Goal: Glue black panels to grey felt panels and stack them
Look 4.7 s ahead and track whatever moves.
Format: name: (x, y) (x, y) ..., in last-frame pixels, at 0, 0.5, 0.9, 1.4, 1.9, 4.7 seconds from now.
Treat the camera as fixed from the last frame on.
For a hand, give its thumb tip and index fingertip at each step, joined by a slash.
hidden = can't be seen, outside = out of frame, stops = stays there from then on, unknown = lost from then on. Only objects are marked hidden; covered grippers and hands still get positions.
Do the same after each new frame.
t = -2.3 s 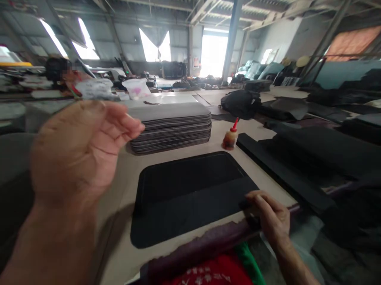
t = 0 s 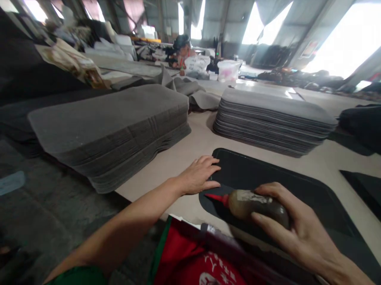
glue bottle with red nozzle: (253, 207) (249, 204) (247, 198) (249, 195) (251, 191) outside
right hand: (257, 209)/(258, 198) (253, 207)/(252, 199) (250, 202)/(247, 194) (250, 201)/(247, 193) (253, 197)/(252, 192) outside

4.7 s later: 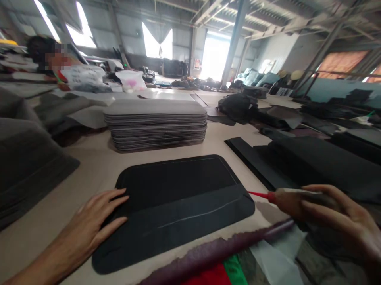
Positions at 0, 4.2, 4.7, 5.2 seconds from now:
grey felt panel: (15, 142) (15, 142) outside outside

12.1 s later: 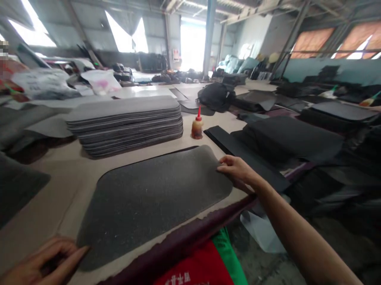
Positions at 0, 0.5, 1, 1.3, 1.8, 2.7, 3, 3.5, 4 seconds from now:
grey felt panel: (161, 198) (160, 198) (161, 196) (164, 195) (171, 193) (172, 190) (173, 192) (165, 193) (165, 193)
right hand: (217, 169)/(220, 165) (216, 169)/(219, 166) (217, 171)/(214, 170) (219, 172)/(210, 176) (218, 178)/(209, 177) unknown

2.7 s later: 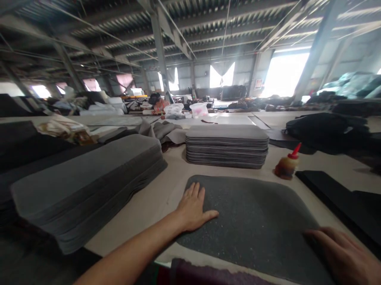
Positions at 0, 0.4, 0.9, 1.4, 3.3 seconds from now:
grey felt panel: (247, 220) (246, 222) (238, 218) (238, 218) (240, 71)
left hand: (217, 213)/(203, 188) (211, 200)/(201, 183) (203, 189)/(203, 181) (231, 199)/(227, 183) (183, 94)/(186, 92)

